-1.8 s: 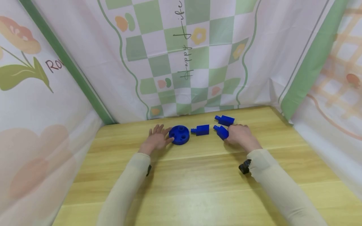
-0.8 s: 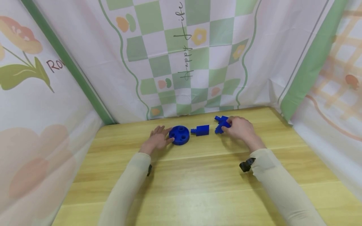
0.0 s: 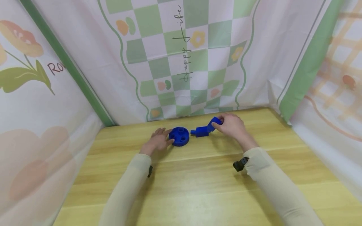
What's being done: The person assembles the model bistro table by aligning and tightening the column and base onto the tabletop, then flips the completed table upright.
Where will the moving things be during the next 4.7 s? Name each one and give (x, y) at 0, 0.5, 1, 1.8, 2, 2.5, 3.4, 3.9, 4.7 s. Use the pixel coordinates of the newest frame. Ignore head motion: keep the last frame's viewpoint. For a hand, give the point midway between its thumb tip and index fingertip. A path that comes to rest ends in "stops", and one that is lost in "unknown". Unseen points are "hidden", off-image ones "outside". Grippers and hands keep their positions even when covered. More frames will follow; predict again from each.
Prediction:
blue table leg with threaded tip: (214, 124) (207, 126) (201, 127) (192, 128) (189, 128) (185, 130) (183, 132) (179, 131) (179, 130)
right hand: (223, 122) (215, 123) (208, 124) (198, 126) (195, 127) (191, 128) (187, 131) (188, 130) (185, 127)

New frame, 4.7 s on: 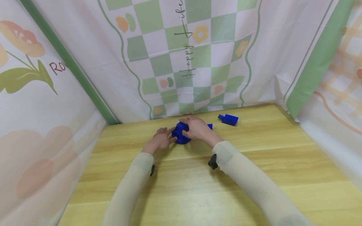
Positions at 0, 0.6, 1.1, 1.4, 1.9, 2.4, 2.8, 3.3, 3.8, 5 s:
right hand: (188, 126) (190, 124) (193, 129) (192, 130) (192, 131) (190, 131) (188, 128) (193, 128) (194, 128) (193, 132)

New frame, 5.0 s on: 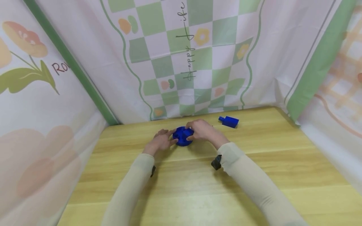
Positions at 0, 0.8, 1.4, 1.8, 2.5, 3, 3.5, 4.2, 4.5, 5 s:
blue table leg with threaded tip: (187, 133) (187, 134) (186, 134) (183, 134) (180, 134) (179, 134) (176, 134) stops
right hand: (194, 134) (202, 129) (205, 128) (206, 128) (208, 128) (208, 129) (210, 128) (214, 129) (217, 131) (218, 131)

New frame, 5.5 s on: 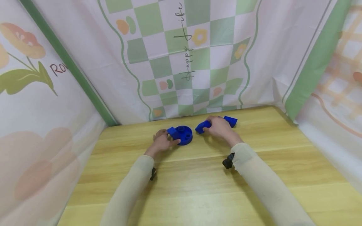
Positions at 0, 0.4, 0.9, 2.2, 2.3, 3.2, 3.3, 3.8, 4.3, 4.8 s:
blue table leg with threaded tip: (203, 127) (204, 126) (200, 124) (192, 126) (192, 126) (191, 129) (190, 130) (186, 131) (184, 130) (185, 128)
right hand: (212, 125) (211, 122) (207, 121) (198, 124) (197, 124) (198, 129) (197, 129) (195, 131) (191, 128) (192, 127)

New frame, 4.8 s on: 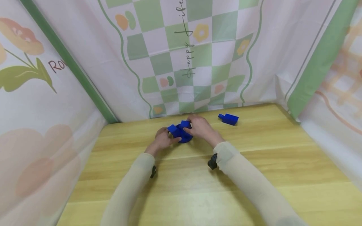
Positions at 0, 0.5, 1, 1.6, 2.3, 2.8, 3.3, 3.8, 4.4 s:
right hand: (193, 125) (193, 124) (194, 124) (196, 126) (198, 127) (198, 127) (204, 126) (209, 124) (213, 123)

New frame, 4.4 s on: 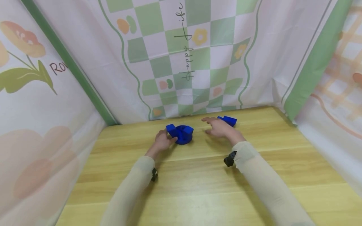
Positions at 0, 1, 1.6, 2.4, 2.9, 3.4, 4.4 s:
blue table leg with threaded tip: (172, 130) (174, 127) (175, 124) (178, 122) stops
blue table leg with threaded tip: (188, 132) (184, 133) (180, 134) (175, 133) stops
right hand: (211, 125) (215, 124) (218, 123) (221, 122) (227, 120) (235, 120) (240, 123)

